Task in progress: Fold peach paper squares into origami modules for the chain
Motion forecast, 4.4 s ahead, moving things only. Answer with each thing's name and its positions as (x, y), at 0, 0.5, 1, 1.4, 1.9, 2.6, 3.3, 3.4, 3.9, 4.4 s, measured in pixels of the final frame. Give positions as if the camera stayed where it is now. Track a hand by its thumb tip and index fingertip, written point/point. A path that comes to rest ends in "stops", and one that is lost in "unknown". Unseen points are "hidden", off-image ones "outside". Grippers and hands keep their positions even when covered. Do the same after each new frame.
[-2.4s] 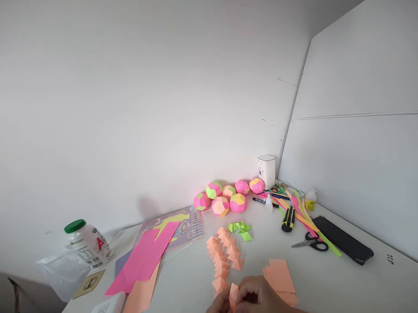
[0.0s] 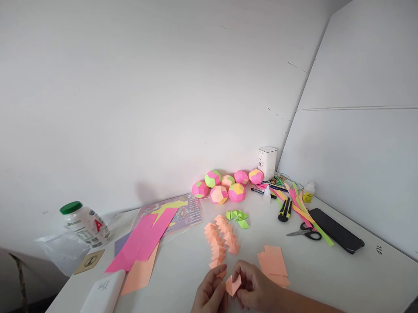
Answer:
folded peach origami module: (233, 284) (230, 284) (229, 281) (229, 280) (229, 282) (230, 280) (228, 281) (228, 282) (231, 283) (229, 274)
left hand: (225, 279)/(228, 268) (227, 276)/(229, 272) (227, 278)/(231, 270) (229, 280)/(230, 270) (229, 281)/(230, 275) (231, 288)/(234, 273) (228, 284)/(228, 267) (227, 284)/(228, 267) (231, 287)/(231, 269) (224, 276)/(229, 273)
right hand: (241, 299)/(235, 283) (232, 289)/(225, 294) (235, 290)/(233, 292) (233, 287)/(230, 290) (232, 290)/(229, 296) (234, 291)/(236, 288) (241, 272)/(242, 263) (238, 279)/(238, 267) (240, 286)/(233, 267) (236, 274)/(230, 277)

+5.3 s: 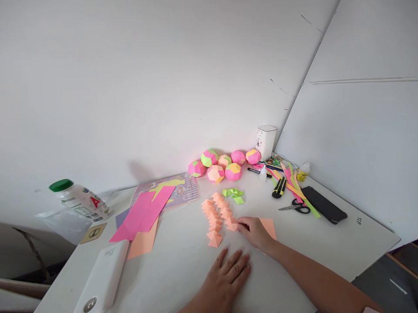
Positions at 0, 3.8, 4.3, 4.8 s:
left hand: outside/(254, 268) (233, 276)/(239, 256) (239, 281)/(241, 270) (236, 284)/(242, 263)
right hand: (240, 225)/(233, 226) (236, 249)/(221, 286) outside/(240, 312) unknown

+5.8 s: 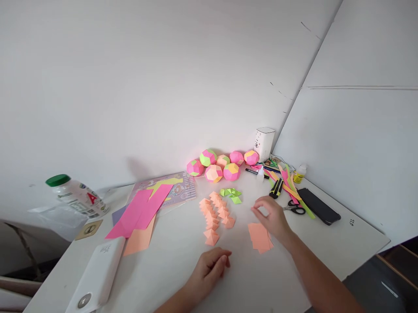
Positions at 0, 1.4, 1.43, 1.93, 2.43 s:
peach paper square: (260, 236) (226, 254) (226, 253) (226, 249) (224, 246)
left hand: (225, 256)/(233, 259) (228, 250)/(229, 255) (228, 250)/(229, 254) (226, 249)/(228, 254) (224, 245)/(224, 251)
right hand: (254, 209)/(254, 214) (224, 249)/(229, 254) (225, 248)/(229, 254) (225, 250)/(225, 243) (226, 244)/(232, 250)

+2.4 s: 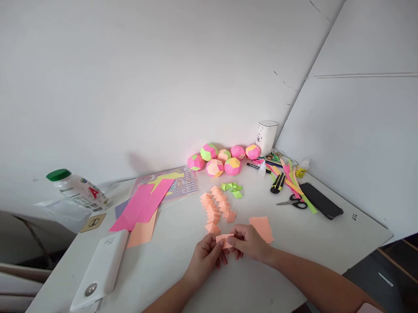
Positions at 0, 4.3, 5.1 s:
left hand: (225, 239)/(225, 245) (224, 240)/(224, 230) (226, 238)/(228, 248)
right hand: (227, 238)/(233, 243) (229, 243)/(226, 246) (232, 233)/(229, 232)

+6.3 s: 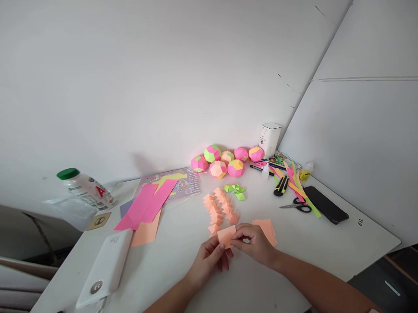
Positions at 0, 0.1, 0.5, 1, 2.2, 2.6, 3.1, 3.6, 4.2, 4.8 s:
peach paper square: (227, 237) (227, 236) (226, 237) (226, 236) (225, 237) (225, 237) (228, 244) (228, 246) (226, 241) (231, 231)
left hand: (226, 240)/(231, 250) (228, 243)/(231, 250) (230, 243)/(230, 254) (228, 240)/(229, 253) (230, 241)/(230, 256) (230, 241)/(230, 255) (231, 245)/(228, 262) (232, 246)/(226, 260) (231, 244)/(229, 253) (222, 236)/(219, 245)
right hand: (232, 240)/(234, 248) (232, 241)/(234, 248) (233, 241)/(235, 249) (232, 239)/(232, 228) (230, 237)/(237, 247) (230, 237)/(241, 248) unknown

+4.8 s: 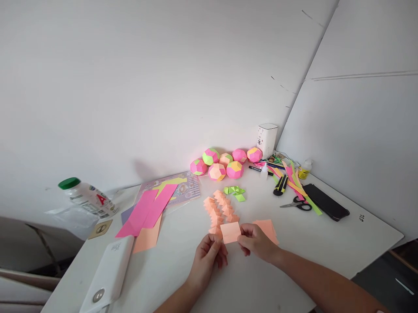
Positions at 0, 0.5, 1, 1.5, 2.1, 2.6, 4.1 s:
peach paper square: (231, 232) (232, 239) (234, 236) (230, 240) (225, 243) stops
left hand: (222, 238)/(220, 247) (228, 244)/(227, 238) (227, 247)/(232, 246) (228, 242)/(230, 250) (220, 235)/(219, 243) (221, 236)/(226, 251) (230, 245)/(231, 254)
right hand: (240, 240)/(242, 243) (235, 233)/(242, 242) (235, 231)/(243, 238) (232, 240)/(237, 251) (232, 252)/(231, 241) (231, 244)/(231, 249) (233, 244)/(233, 250)

